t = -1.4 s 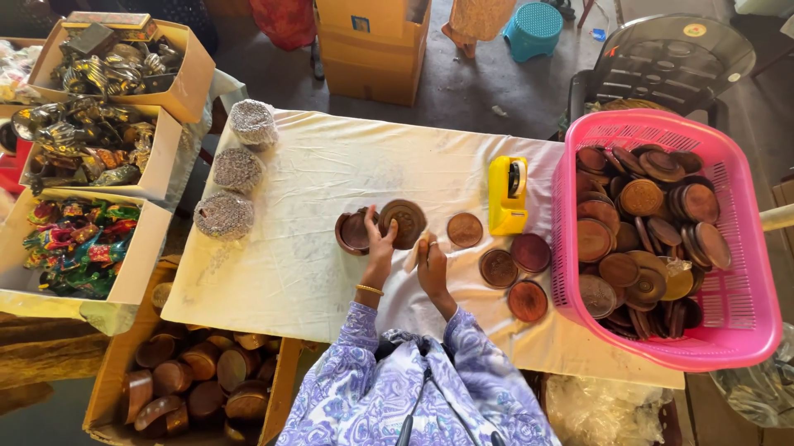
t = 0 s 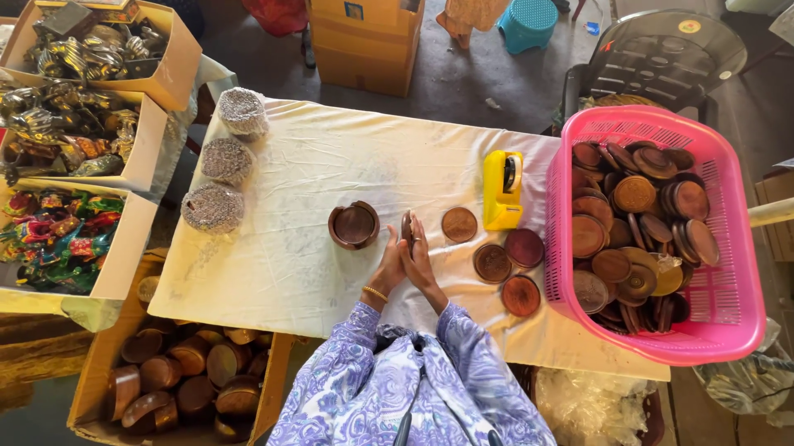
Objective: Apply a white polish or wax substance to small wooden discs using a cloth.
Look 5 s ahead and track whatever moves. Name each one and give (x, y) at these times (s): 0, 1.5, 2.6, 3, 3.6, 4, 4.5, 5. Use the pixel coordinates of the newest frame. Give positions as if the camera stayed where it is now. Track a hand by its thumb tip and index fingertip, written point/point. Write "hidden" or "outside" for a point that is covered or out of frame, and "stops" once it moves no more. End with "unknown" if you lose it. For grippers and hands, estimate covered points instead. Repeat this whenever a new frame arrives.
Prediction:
dark carved wooden disc: (408, 232) (416, 236) (355, 228) stops
small white polishing cloth: hidden (395, 223) (421, 271) (421, 272) (421, 271) (423, 273) (423, 269) (460, 223)
left hand: (388, 224)/(421, 223) (411, 247)/(422, 220) (362, 232)/(366, 228) (364, 229)/(371, 234) (385, 259)/(358, 227) (369, 253)/(345, 219) (357, 254)/(345, 221) (386, 250)/(355, 224)
right hand: (404, 238)/(412, 215) (380, 256)/(378, 225) (417, 264)/(419, 260) (418, 265)/(420, 261) (419, 264)/(420, 261) (419, 264)/(421, 262) (420, 263)/(421, 261) (445, 227)/(463, 210)

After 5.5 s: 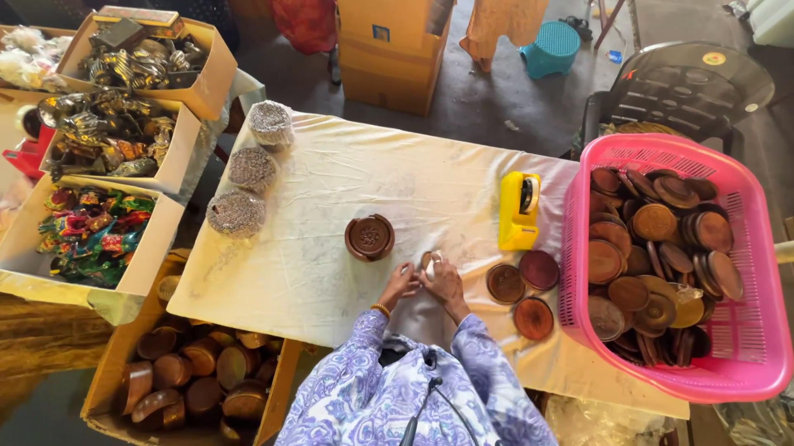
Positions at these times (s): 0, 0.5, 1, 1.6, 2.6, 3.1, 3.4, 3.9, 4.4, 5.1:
light brown wooden disc: (428, 264) (432, 246) (430, 250) (442, 262) (421, 254) (423, 246) (432, 259) (432, 249) (441, 260) (436, 243)
small white polishing cloth: (432, 266) (412, 238) (412, 243) (444, 254) (426, 247) (432, 244) (443, 238) (446, 240) (454, 255) (447, 259)
left hand: (413, 262)/(414, 261) (391, 248)/(420, 241) (394, 245)/(426, 239) (435, 252)/(442, 267) (405, 246)/(417, 247) (404, 244)/(418, 243) (415, 245)/(431, 247) (414, 243)/(427, 244) (437, 257)/(441, 247) (427, 240)/(427, 233)
right hand: (421, 272)/(435, 251) (404, 266)/(405, 242) (415, 266)/(415, 241) (436, 250)/(451, 237) (420, 260)/(419, 237) (430, 255)/(424, 244) (436, 246)/(435, 231) (439, 248)/(437, 238) (456, 249)/(459, 234) (452, 247)/(457, 241)

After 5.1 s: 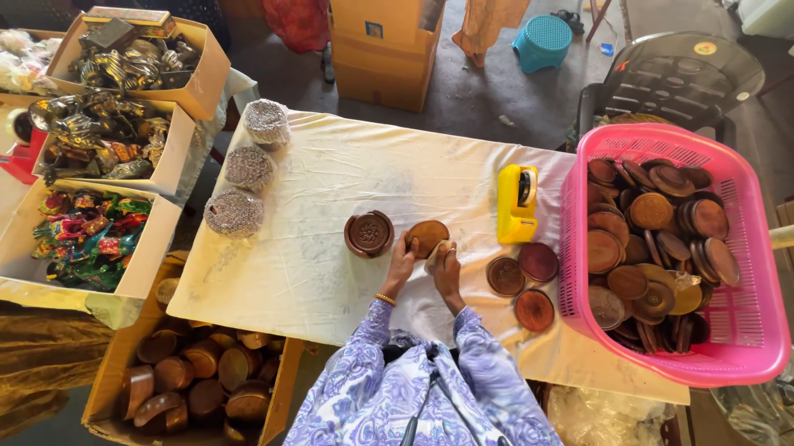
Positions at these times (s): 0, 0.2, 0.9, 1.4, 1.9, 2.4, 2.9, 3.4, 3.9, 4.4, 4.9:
light brown wooden disc: (427, 239) (427, 253) (431, 223) (438, 234) (432, 229) (451, 212) (477, 199) (425, 250) (373, 179) (415, 237) (412, 257)
small white polishing cloth: (438, 255) (426, 238) (453, 231) (444, 205) (444, 212) (449, 201) (445, 212) (440, 226) (374, 363) (470, 236) (429, 261)
left hand: (417, 237)/(418, 230) (423, 249)/(423, 241) (430, 223)/(423, 216) (443, 237)/(438, 225) (434, 229)/(418, 212) (513, 344)/(524, 331) (507, 436)/(514, 436) (426, 238)/(420, 226) (368, 165)/(362, 165) (411, 225)/(409, 219) (406, 254)/(411, 250)
right hand: (442, 243)/(447, 237) (435, 238)/(435, 227) (455, 217)/(453, 212) (451, 210)/(452, 207) (441, 217)/(446, 209) (451, 206)/(455, 198) (481, 188)/(485, 182) (442, 235)/(447, 225) (374, 375)/(361, 364) (457, 241)/(463, 228) (435, 264)/(432, 247)

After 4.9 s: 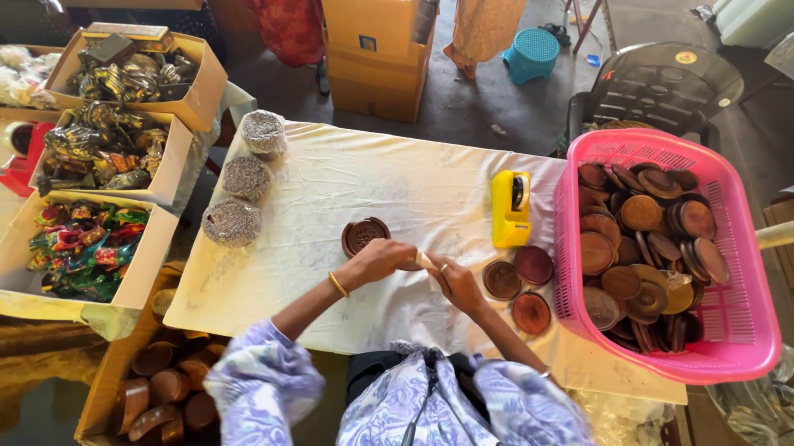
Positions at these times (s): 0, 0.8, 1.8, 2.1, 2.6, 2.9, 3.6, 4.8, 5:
light brown wooden disc: (411, 261) (411, 255) (418, 243) (403, 247) (421, 252) (412, 241) (425, 256) (426, 255) (427, 283)
small white polishing cloth: (428, 264) hidden (399, 241) (406, 231) (389, 248) (390, 238) hidden (441, 252) (433, 253)
left hand: (406, 259)/(410, 254) (401, 246)/(401, 239) (399, 243)/(409, 239) (392, 239)/(412, 232) (393, 240)/(407, 235) (380, 235)/(410, 227) (396, 240)/(418, 235) (403, 241)/(419, 239) (424, 247)/(431, 261)
right hand: (433, 267)/(431, 250) (505, 303)/(490, 286) (409, 254)/(407, 228) (411, 247)/(415, 221) (402, 259)/(399, 234) (400, 256)/(401, 230) (408, 254)/(408, 232) (443, 247)/(452, 230) (432, 248)/(427, 250)

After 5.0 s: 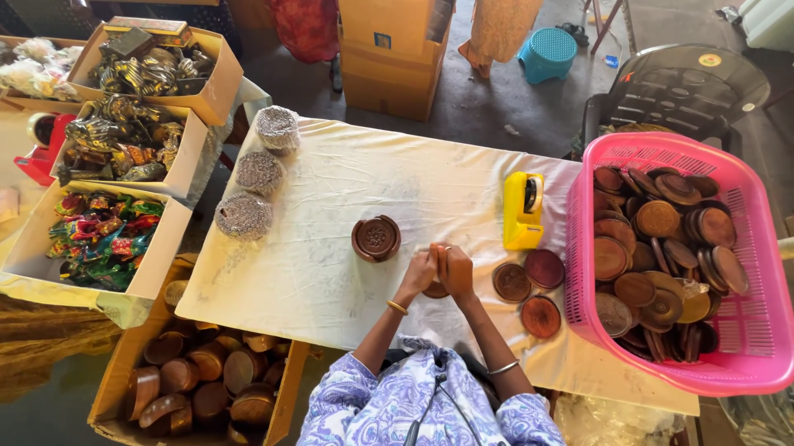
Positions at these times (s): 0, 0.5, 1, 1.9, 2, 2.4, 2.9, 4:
light brown wooden disc: (435, 280) (451, 244) (428, 251) (423, 257) (427, 266) (432, 267) (435, 269) (426, 241)
small white polishing cloth: (442, 250) (445, 246) (448, 242) (419, 237) (426, 250) (432, 252) (434, 257) (443, 244)
left hand: (434, 244)/(440, 259) (442, 240)/(447, 236) (418, 245)/(421, 241) (417, 252)/(421, 249) (420, 252)/(425, 249) (429, 251)/(433, 250) (428, 253)/(433, 249) (418, 246)/(425, 242)
right hand: (441, 245)/(436, 247) (471, 250)/(451, 251) (447, 245)/(458, 231) (433, 259)/(423, 240) (439, 252)/(434, 235) (439, 250)/(434, 232) (444, 245)/(440, 241) (451, 238)/(445, 238)

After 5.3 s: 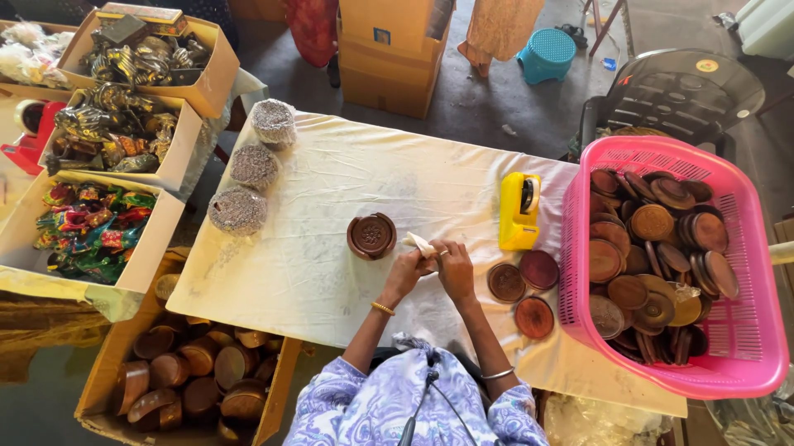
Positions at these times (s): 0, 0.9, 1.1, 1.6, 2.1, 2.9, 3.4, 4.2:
light brown wooden disc: (428, 261) (415, 259) (407, 259) hidden hidden (429, 227) (434, 236) (426, 237)
small white polishing cloth: (421, 245) (433, 249) (436, 270) (395, 255) (399, 248) (416, 237) (417, 243) (431, 233)
left hand: (427, 256)/(427, 252) (383, 241)/(427, 238) (378, 240)/(421, 235) (389, 243)/(425, 239) (397, 241)/(423, 230) (394, 215)/(432, 208) (397, 221)/(442, 222) (391, 223)/(431, 221)
right hand: (434, 253)/(433, 241) (437, 242)/(442, 235) (436, 258)/(437, 255) (402, 261)/(402, 242) (409, 260)/(396, 245) (408, 260)/(426, 229) (400, 268)/(424, 231) (420, 250)/(434, 222)

